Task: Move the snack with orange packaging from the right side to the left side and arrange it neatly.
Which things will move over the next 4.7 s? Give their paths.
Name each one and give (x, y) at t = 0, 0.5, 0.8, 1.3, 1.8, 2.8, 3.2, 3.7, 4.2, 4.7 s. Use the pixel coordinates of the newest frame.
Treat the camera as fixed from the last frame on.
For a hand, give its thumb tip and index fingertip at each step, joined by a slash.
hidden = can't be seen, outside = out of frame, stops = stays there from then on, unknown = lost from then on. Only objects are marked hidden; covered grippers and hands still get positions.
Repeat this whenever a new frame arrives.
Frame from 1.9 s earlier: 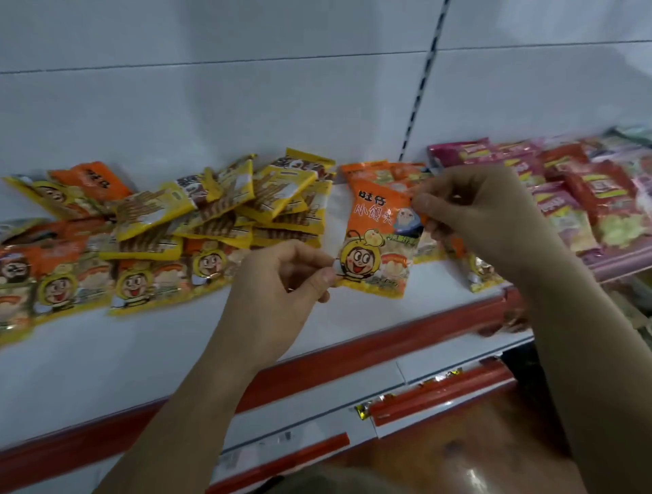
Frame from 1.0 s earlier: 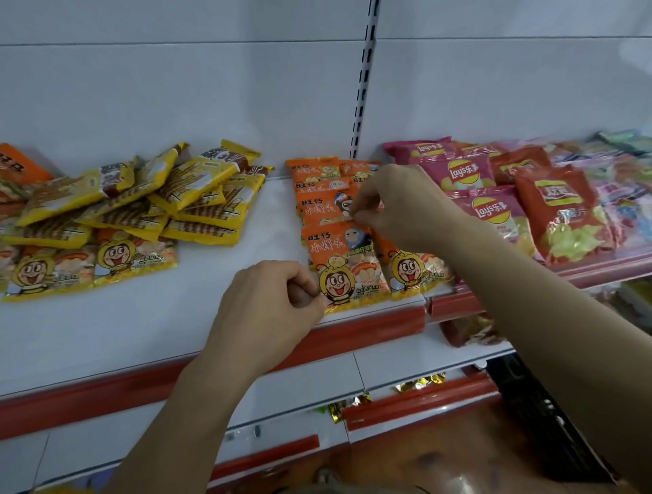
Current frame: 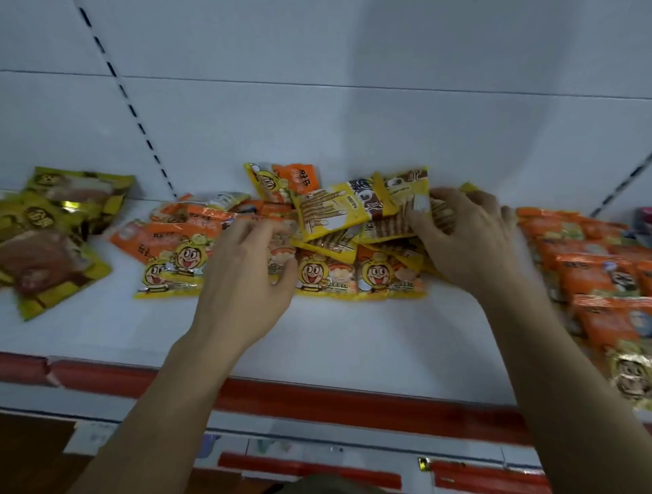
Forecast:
orange snack packet: (324, 275) (324, 275) (277, 274) (278, 218) (431, 243) (492, 228) (491, 220) (493, 233) (500, 233) (501, 225)
pile of yellow biscuit stick packets: (377, 214) (310, 209) (310, 221) stops
yellow biscuit stick packet: hidden (440, 246) (440, 246) (440, 246) (440, 246) (440, 246) (440, 246) (440, 246) (469, 236) (444, 228)
left hand: (294, 256)/(286, 228) (240, 249)/(228, 209) (262, 296)/(261, 260) (203, 181)/(208, 183) (382, 215)/(394, 205) (491, 247)/(483, 230) (486, 240)/(483, 229) (491, 238)/(475, 229) (479, 267)/(466, 244) (457, 247)/(438, 227)
right hand: (409, 206)/(430, 190) (318, 214)/(348, 189) (309, 211)/(341, 179) (319, 211)/(308, 225) (495, 238)/(500, 212) (527, 181)/(525, 187) (521, 177)/(509, 182) (537, 193)/(528, 202) (513, 196)/(520, 196) (517, 196)/(502, 198)

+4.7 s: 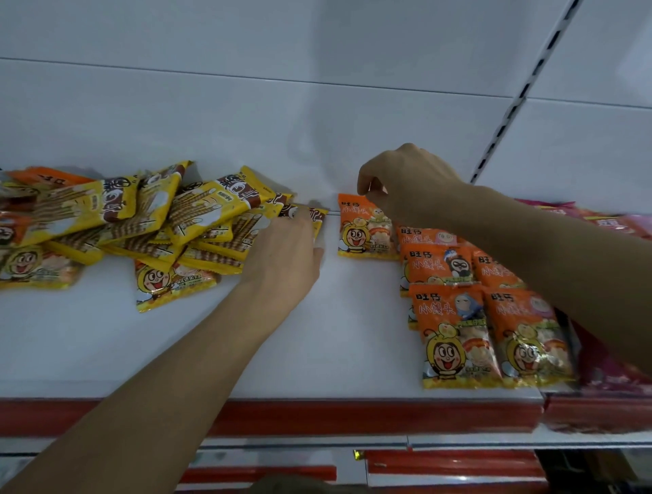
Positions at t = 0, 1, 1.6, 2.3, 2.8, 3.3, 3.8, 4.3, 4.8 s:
orange snack packet: (41, 181) (38, 177) (88, 229) (253, 247) (367, 249) (364, 248) (364, 233) stops
yellow biscuit stick packet: (303, 222) (293, 237) stops
left hand: (321, 241)/(303, 221) outside outside/(10, 186) (172, 207)/(183, 222) (317, 278)/(324, 294) (339, 274)/(338, 285) (337, 269)/(326, 270) (118, 234)/(121, 215) outside
right hand: (370, 188)/(359, 190) (31, 157)/(44, 156) (99, 197)/(96, 201) (301, 265)/(296, 272) (404, 209)/(403, 216) (391, 202)/(385, 208) (389, 214)/(387, 205) (192, 215)/(182, 180) (4, 247)/outside

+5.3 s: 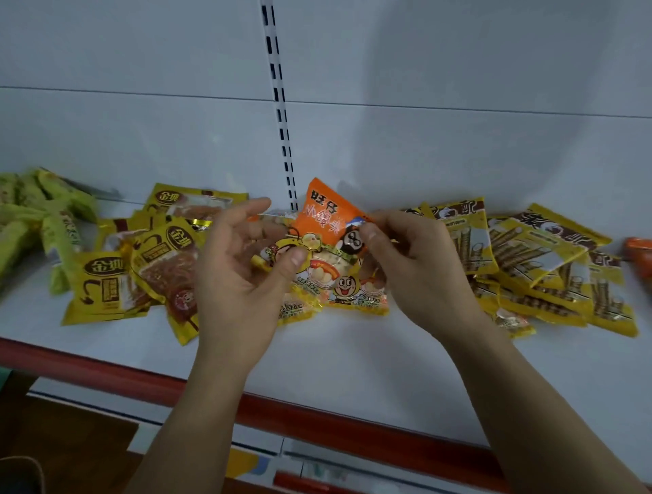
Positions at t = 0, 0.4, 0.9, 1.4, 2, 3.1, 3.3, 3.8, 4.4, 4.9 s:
orange snack packet: (318, 242) (371, 239) (499, 250) outside outside stops
orange snack packet: (287, 297) (287, 297) (287, 297) (287, 297) (287, 297) (287, 297) (287, 297) (286, 280) (313, 270) (433, 272)
left hand: (301, 248)/(271, 207) (307, 238)/(319, 263) (487, 296)/(471, 271) outside/(631, 303) outside (399, 287)/(400, 274) (313, 285)/(281, 263) (290, 306)/(285, 270) (265, 267)/(270, 264) (382, 251)/(382, 248)
right hand: (368, 225)/(357, 236) (432, 232)/(422, 244) (598, 267)/(568, 271) outside outside (502, 255)/(490, 243) (400, 269)/(388, 252) (318, 252)/(311, 230) (363, 241)/(347, 249) (505, 264)/(490, 283)

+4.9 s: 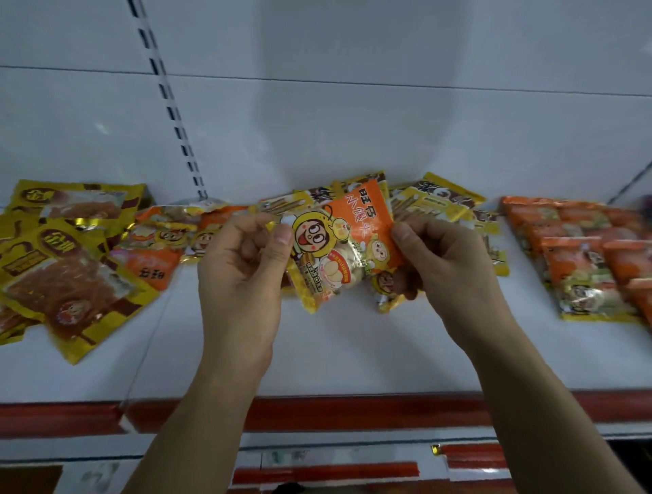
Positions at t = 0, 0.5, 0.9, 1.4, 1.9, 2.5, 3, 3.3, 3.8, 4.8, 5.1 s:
orange snack packet: (336, 242) (522, 262) (611, 292) (615, 318) stops
orange snack packet: (387, 292) (387, 292) (387, 292) (387, 292) (387, 292) (387, 292) (387, 292) (387, 292) (336, 287) (385, 266) (438, 239)
pile of yellow biscuit stick packets: (407, 209) (407, 209) (407, 209) (407, 209) (407, 209) (407, 209) (305, 215) (286, 218) (307, 220) stops
left hand: (283, 227)/(284, 224) (457, 267)/(463, 266) (572, 321)/(573, 319) (608, 351)/(600, 354) (588, 331)/(593, 342) (340, 286)/(343, 279) (247, 274)/(217, 228) (235, 276)/(209, 227) (286, 278)/(292, 285) (361, 292)/(353, 280) (420, 264)/(406, 260)
right hand: (399, 227)/(390, 246) (581, 256)/(578, 248) (639, 247)/(634, 245) (625, 265)/(618, 265) (613, 260)/(602, 257) (441, 219)/(451, 188) (337, 215)/(362, 183) (340, 209)/(385, 176) (335, 294)/(331, 288) (422, 232)/(418, 239) (491, 201)/(486, 213)

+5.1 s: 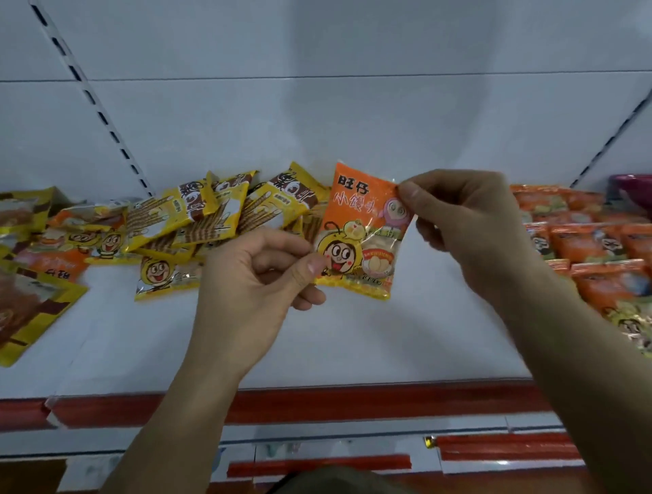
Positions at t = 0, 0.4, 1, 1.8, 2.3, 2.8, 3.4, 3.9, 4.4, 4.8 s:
orange snack packet: (362, 230) (423, 208) (428, 215) (462, 208) stops
orange snack packet: (94, 214) (94, 214) (94, 214) (94, 214) (110, 209) (128, 235) (204, 220) (347, 224) (437, 217) (445, 225)
left hand: (319, 257)/(310, 253) (395, 229)/(399, 231) (421, 231)/(422, 232) (159, 228)/(165, 213) (95, 222)/(95, 197) (64, 228)/(79, 226) (187, 239)/(215, 220) (314, 247)/(322, 224) (395, 244)/(397, 230) (415, 246)/(428, 247)
right hand: (404, 189)/(397, 202) (444, 169)/(445, 171) (451, 182)/(459, 172) (240, 204)/(236, 186) (134, 240)/(130, 227) (157, 187)/(156, 208) (281, 178)/(250, 190) (399, 198)/(393, 215) (493, 176)/(488, 188) (462, 186)/(463, 190)

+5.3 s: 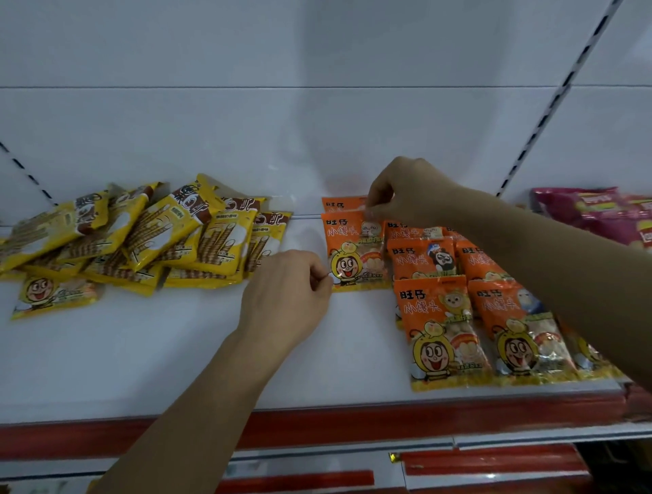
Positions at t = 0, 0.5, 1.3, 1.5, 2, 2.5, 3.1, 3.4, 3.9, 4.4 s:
orange snack packet: outside outside outside (11, 254) (7, 233) outside (123, 242) (261, 255) (354, 279) (362, 281)
left hand: (329, 273)/(328, 282) (276, 253)/(270, 253) outside outside outside outside (42, 263)/(44, 264) (197, 278)/(205, 278) (317, 299)/(318, 308) (335, 307)/(324, 314)
right hand: (362, 211)/(368, 211) (330, 192)/(329, 177) outside outside/(5, 250) (9, 249)/(3, 253) outside (155, 207)/(142, 217) (291, 213)/(286, 218) (369, 235)/(373, 233) (369, 237)/(376, 231)

